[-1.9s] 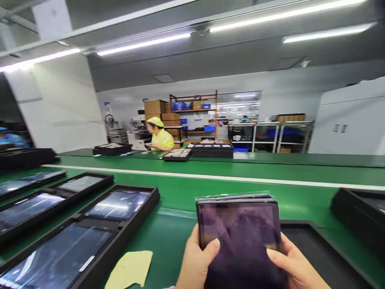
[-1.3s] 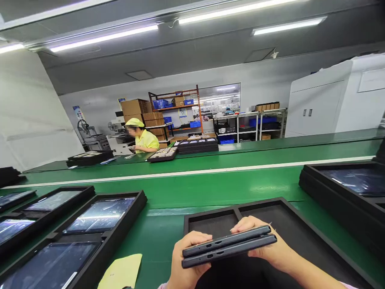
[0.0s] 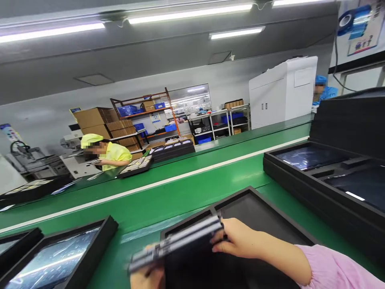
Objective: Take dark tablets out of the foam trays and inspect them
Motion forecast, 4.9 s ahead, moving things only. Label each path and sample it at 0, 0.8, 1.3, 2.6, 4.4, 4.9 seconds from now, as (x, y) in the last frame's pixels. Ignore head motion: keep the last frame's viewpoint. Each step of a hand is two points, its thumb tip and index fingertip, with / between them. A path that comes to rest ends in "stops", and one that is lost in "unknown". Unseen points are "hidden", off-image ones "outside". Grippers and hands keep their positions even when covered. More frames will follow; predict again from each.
dark tablet: (180, 255) (189, 245) (188, 243) (191, 253) (203, 247) (204, 234)
dark tablet: (174, 238) (193, 241) (193, 240) (197, 249) (211, 242) (212, 229)
left hand: (159, 257)/(159, 249) (178, 212)/(179, 210) (181, 213)/(180, 211) (182, 225)/(181, 209) (177, 196)/(184, 189) (178, 190)/(187, 187)
right hand: (213, 255)/(207, 237) (180, 212)/(181, 207) (182, 212)/(182, 211) (186, 224)/(181, 212) (184, 194)/(179, 196) unknown

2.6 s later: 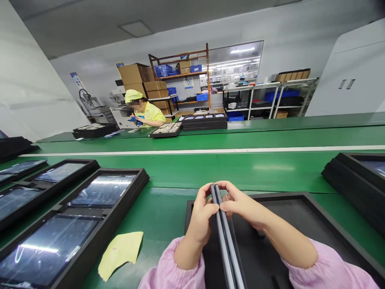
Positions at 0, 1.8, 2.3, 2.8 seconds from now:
dark tablet: (223, 239) (242, 243) (246, 231) (232, 221)
dark tablet: (231, 239) (255, 243) (258, 230) (243, 219)
left hand: (217, 207)/(214, 188) (217, 174)/(226, 169) (222, 169)/(230, 168) (219, 206)/(217, 180)
right hand: (222, 208)/(213, 189) (228, 176)/(218, 174) unknown

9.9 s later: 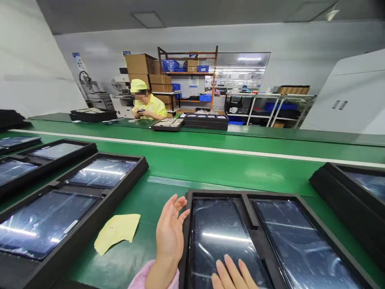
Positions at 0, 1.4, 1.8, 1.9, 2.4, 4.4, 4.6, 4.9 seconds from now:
black foam tray: hidden outside (299, 235) (254, 241) (255, 255) stops
dark tablet: hidden outside (252, 218) (217, 234) (221, 250) (216, 237) (218, 255) (220, 250)
dark tablet: hidden outside (361, 252) (302, 250) (296, 253) stops
left hand: (173, 201)/(176, 197) (255, 177)/(248, 170) (200, 197)/(197, 194) (192, 200)/(189, 197) (189, 263)/(199, 252) unknown

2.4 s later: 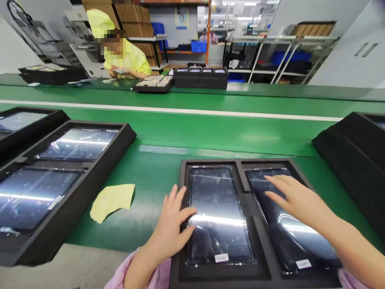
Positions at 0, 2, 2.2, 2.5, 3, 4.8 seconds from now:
black foam tray: (256, 221) (256, 221) (256, 221) (256, 221) (247, 209) (267, 193)
dark tablet: (217, 213) (213, 205) (214, 217) (216, 214) (201, 177) (201, 177)
dark tablet: (292, 217) (292, 217) (292, 217) (292, 217) (292, 217) (283, 203)
right hand: (271, 193)/(266, 182) (244, 226)/(230, 225) (247, 187)/(238, 175) (296, 192)/(291, 172) (317, 211)/(308, 203) (295, 203)/(280, 186)

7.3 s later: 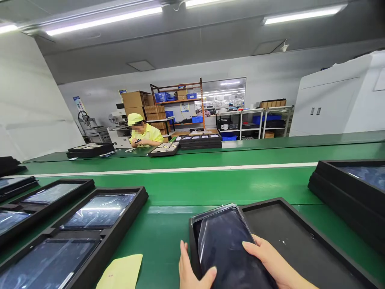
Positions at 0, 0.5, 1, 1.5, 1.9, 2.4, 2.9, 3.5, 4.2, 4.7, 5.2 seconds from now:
dark tablet: (217, 210) (244, 247) (252, 269) (253, 210) (235, 244) (231, 240) (232, 243) (237, 256) outside (249, 278) (253, 257)
dark tablet: (230, 250) (250, 264) (261, 288) (246, 252) (228, 246) (224, 242) (225, 243) (230, 256) outside (242, 278) (246, 260)
right hand: (242, 243)/(237, 243) (286, 281)/(258, 234) outside/(277, 263) (252, 237)/(241, 228) (222, 208)/(222, 211) (220, 202)/(217, 202) (222, 211)/(218, 208) (224, 217)/(219, 207) (229, 223)/(226, 202) (248, 255)/(243, 224) (227, 196)/(221, 193)

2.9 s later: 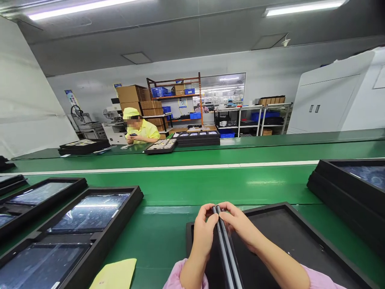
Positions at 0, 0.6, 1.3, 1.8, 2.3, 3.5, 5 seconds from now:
dark tablet: (230, 249) (236, 263) outside outside (256, 271) (254, 255) (258, 288)
dark tablet: (223, 250) (228, 265) outside outside (246, 273) (243, 257) (248, 288)
left hand: (215, 215)/(215, 208) (219, 222)/(216, 208) (224, 227)/(218, 202) (226, 278)/(226, 239) (213, 198)/(229, 199) (231, 261)/(222, 227) (225, 200)/(223, 190)
right hand: (220, 215)/(215, 211) (222, 222)/(216, 211) (227, 229)/(224, 205) (249, 268)/(243, 234) (226, 201)/(219, 196) (255, 280)/(257, 258) (237, 211)/(228, 197)

